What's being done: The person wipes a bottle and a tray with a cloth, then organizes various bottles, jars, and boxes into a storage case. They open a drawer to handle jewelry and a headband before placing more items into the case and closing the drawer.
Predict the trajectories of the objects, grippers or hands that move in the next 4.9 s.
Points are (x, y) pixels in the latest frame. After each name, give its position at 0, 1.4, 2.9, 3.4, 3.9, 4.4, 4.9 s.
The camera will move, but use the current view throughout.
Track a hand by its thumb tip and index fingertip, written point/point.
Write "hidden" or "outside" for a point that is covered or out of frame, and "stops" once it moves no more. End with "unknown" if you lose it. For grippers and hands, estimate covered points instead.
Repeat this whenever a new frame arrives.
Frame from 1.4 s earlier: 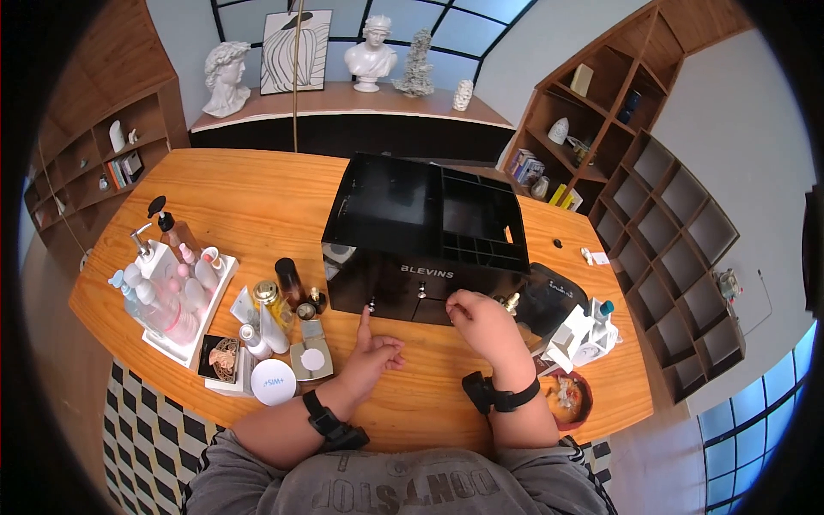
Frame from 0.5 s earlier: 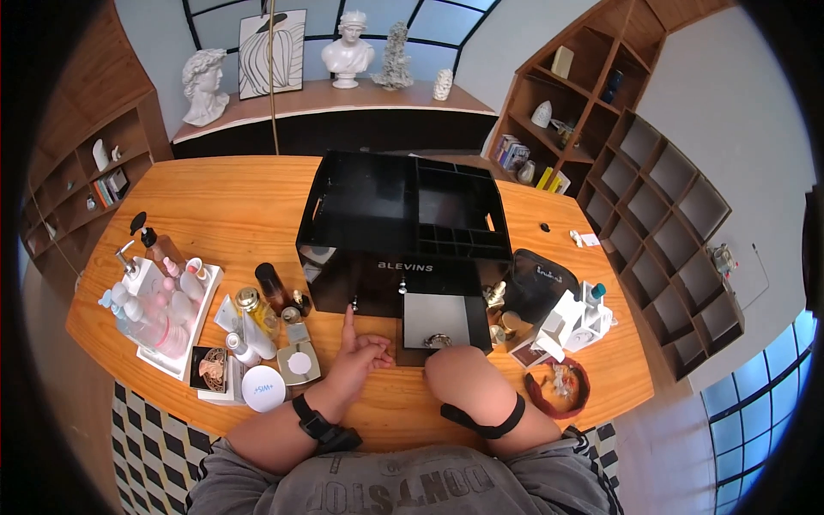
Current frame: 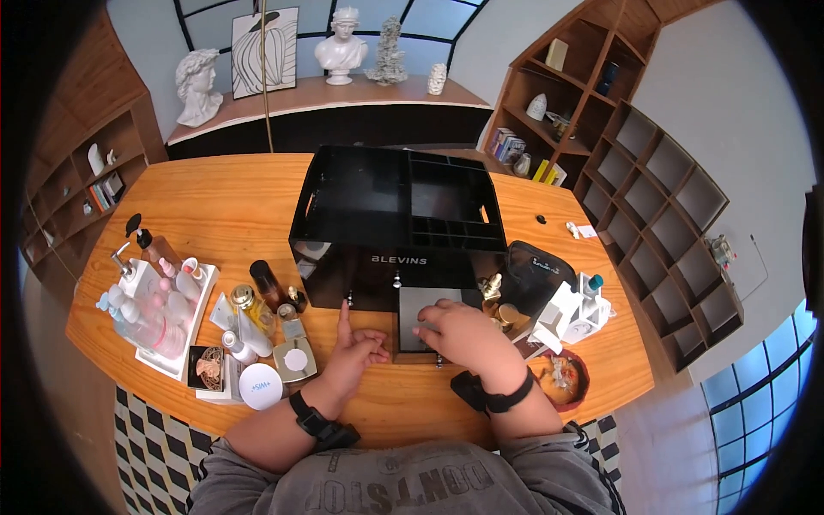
small black drawer with silver knob: (438, 326) (438, 326) (438, 326) (437, 309) (431, 302) stops
sparkly silver jewelry piece: hidden (561, 337) (559, 376) stops
left hand: (375, 342)/(344, 303) (374, 343)/(344, 303) (372, 342)/(345, 301) (373, 343)/(345, 302) (372, 341)/(348, 304) (361, 338)/(347, 314) (356, 341)/(341, 327)
right hand: (417, 330)/(429, 326) (560, 319)/(567, 323) (463, 406)/(450, 388) (426, 344)/(430, 328) (425, 314)/(430, 302) (425, 313)/(430, 303) (400, 304)/(405, 292)

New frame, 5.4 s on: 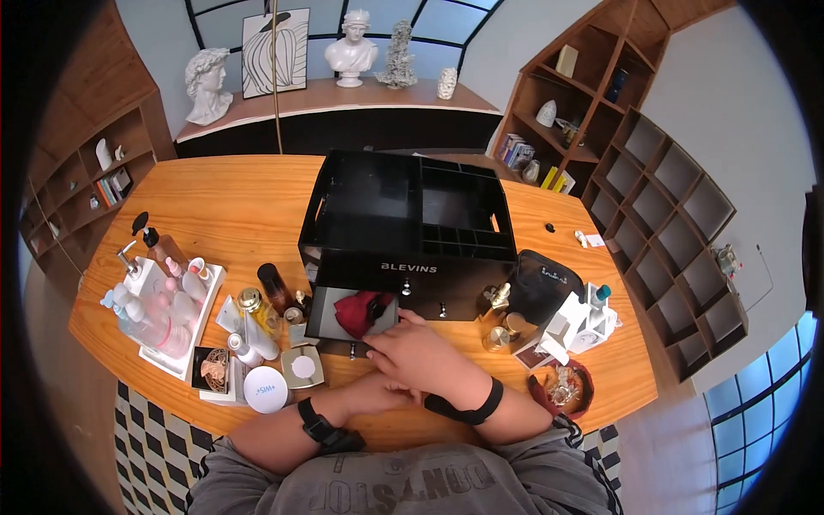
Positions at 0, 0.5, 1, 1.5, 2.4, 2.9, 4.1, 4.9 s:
small black drawer with silver knob: (353, 319) (353, 319) (353, 319) (353, 319) (361, 303) stops
dark red fabric bow hair clip: (362, 313) (355, 320) (357, 319) (474, 329) (568, 385) stops
left hand: (412, 395)/(416, 396) (398, 388)/(422, 375) (405, 386)/(426, 372) (403, 380)/(417, 376) (383, 355)/(362, 304) (385, 356)/(365, 304) (387, 356)/(366, 304) (388, 357)/(378, 311)
right hand: (374, 355)/(369, 339) (366, 323)/(341, 302) (366, 328)/(357, 325) (522, 342)/(515, 342) (597, 381)/(592, 377) (591, 374)/(588, 370) (398, 309)/(410, 312) (396, 308)/(408, 311)

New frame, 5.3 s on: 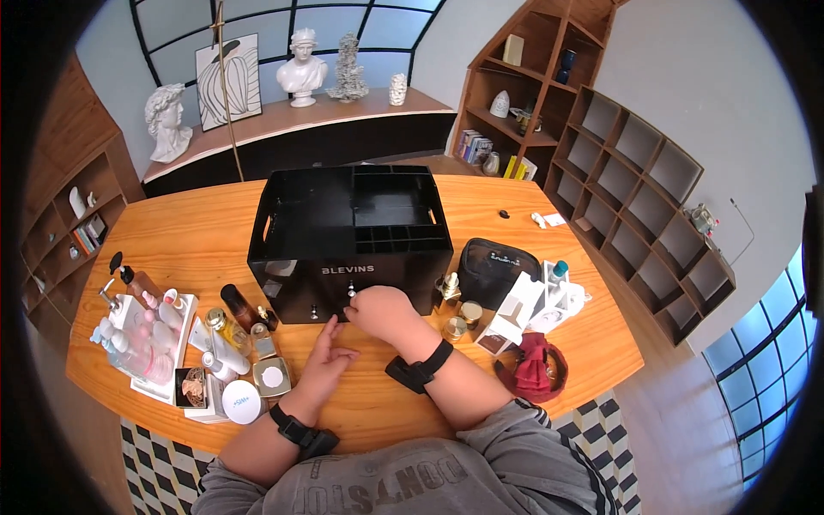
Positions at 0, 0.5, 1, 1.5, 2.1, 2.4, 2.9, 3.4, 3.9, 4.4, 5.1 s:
pair of small bottles, green with teal cap and clear: (559, 272) (559, 272) (559, 272) (555, 272) (579, 268) (611, 300) (583, 330) (586, 330) (565, 330) stops
black mesh cosmetic pouch: (497, 272) (497, 272) (497, 272) (497, 272) (497, 272) (497, 272) (497, 272) (497, 272) (497, 272) (484, 270) (498, 236)
right hand: (348, 309)/(361, 312) (349, 310)/(361, 312) (437, 304)/(439, 289) (550, 277)/(568, 260) (596, 247)/(610, 243) (628, 271)/(641, 269) (595, 312)/(607, 307) (599, 316)/(613, 303) (568, 258)/(579, 243) (493, 290)/(503, 275) (514, 231)/(526, 226)

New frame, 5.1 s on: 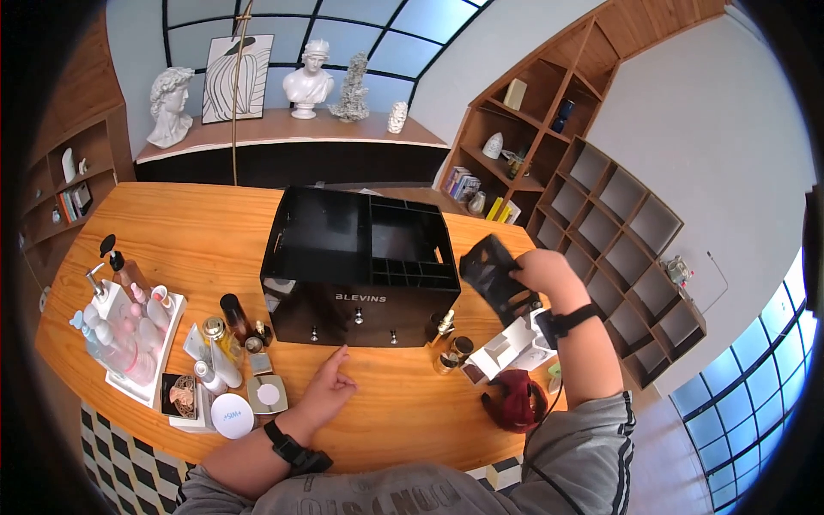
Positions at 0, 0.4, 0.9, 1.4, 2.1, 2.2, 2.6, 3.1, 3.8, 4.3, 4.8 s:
black mesh cosmetic pouch: (498, 279) (494, 270) (365, 379) (394, 394) (387, 407) (389, 420) (392, 432) (392, 433) (399, 422) (398, 418) (399, 414)
left hand: (354, 388)/(344, 347) (353, 390)/(349, 356) (331, 358)/(343, 349) (338, 364)/(347, 379) (342, 367)/(350, 346) (345, 375)/(355, 354) (350, 394)/(364, 396) (358, 393)/(354, 399) (348, 378)/(348, 391) (342, 388)/(357, 379) (345, 377)/(354, 375)
right hand: (514, 276)/(524, 272) (550, 294)/(553, 282) (406, 380)/(389, 374) (418, 376)/(412, 352) (413, 388)/(407, 383) (410, 396)/(404, 391) (405, 403)/(397, 398) (407, 401)/(400, 396) (414, 389)/(411, 385) (415, 386)/(412, 383) (416, 382)/(415, 378)

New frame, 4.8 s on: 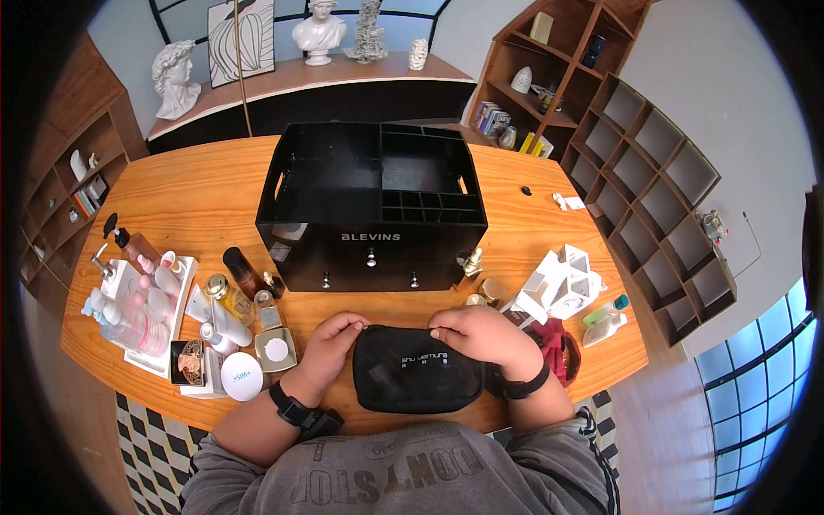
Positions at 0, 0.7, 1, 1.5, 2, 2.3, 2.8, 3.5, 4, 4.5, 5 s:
black mesh cosmetic pouch: (418, 368) (415, 340) (408, 325) (387, 323) (400, 322) (401, 323) (407, 339) (409, 333) (408, 330) (398, 336) (387, 363)
left hand: (359, 328)/(368, 326) (348, 319)/(349, 320) (357, 335)/(356, 335) (370, 357)/(369, 355) (366, 354)/(362, 350) (347, 338)/(348, 323) (362, 342)/(367, 313) (360, 344)/(367, 337) (356, 341)/(357, 325) (345, 321)/(345, 318) (330, 312)/(340, 298)
right hand: (436, 334)/(435, 329) (446, 299)/(451, 299) (442, 290)/(447, 289) (396, 345)/(389, 324) (379, 358)/(379, 350) (394, 371)/(381, 361) (425, 388)/(405, 381) (486, 343)/(476, 336) (464, 290)/(462, 282) (457, 321)/(449, 310) (445, 317)/(442, 309)

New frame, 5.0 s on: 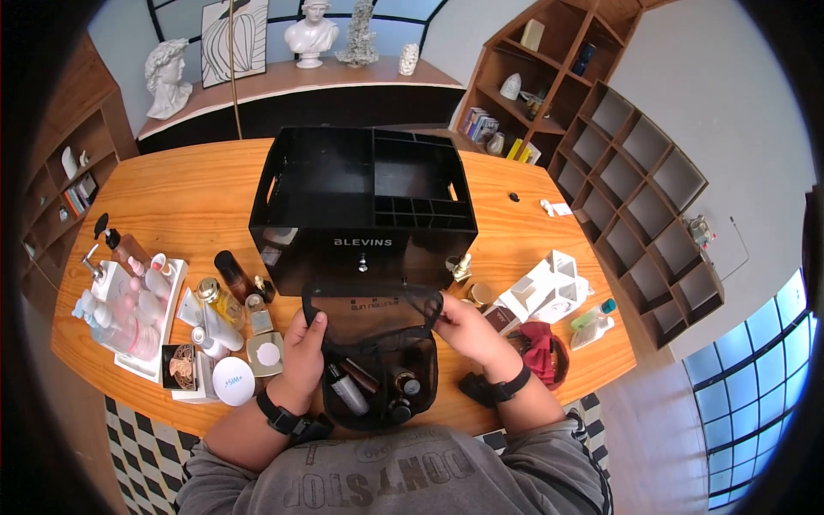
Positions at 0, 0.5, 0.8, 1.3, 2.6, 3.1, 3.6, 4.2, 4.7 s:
pair of small cosmetic bottles, amber and reddish silver: (406, 394) (403, 387) (402, 383) (400, 376) (483, 327) (503, 229) (487, 253) (483, 264) (486, 263)
left hand: (323, 317)/(331, 303) (330, 319)/(327, 285) (330, 318)/(327, 286) (332, 316)/(333, 293) stops
right hand: (436, 322)/(433, 313) (413, 418)/(389, 393) (404, 409)/(388, 387) (406, 381)/(399, 368) (500, 313)/(498, 301) (497, 197)/(499, 192) (488, 233)/(486, 227) (489, 244)/(485, 240) (494, 243)/(490, 232)

